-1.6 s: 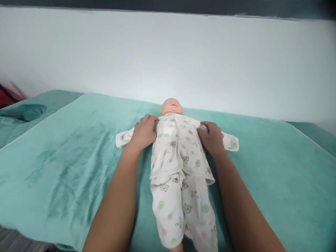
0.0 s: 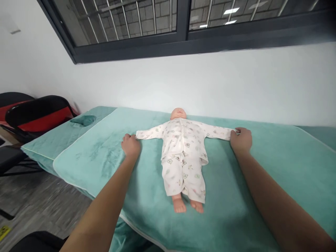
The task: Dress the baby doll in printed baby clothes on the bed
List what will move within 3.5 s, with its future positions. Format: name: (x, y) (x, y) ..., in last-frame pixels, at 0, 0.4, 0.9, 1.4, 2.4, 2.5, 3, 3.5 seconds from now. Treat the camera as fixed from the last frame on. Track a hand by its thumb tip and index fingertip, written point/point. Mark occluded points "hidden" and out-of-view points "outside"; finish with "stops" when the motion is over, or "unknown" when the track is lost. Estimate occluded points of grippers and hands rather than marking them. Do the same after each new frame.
left hand: (134, 140)/(136, 137) (141, 144)/(142, 137) (155, 153)/(155, 148) (165, 160)/(166, 165) (164, 196)/(167, 197) (161, 199)/(164, 199) (176, 216)/(178, 203) (198, 209)/(199, 203)
right hand: (234, 132)/(236, 129) (198, 141)/(196, 136) (190, 153)/(189, 153) (189, 165)/(191, 167) (181, 194)/(178, 197) (182, 202)/(177, 204) (207, 209)/(205, 197) (213, 218)/(209, 214)

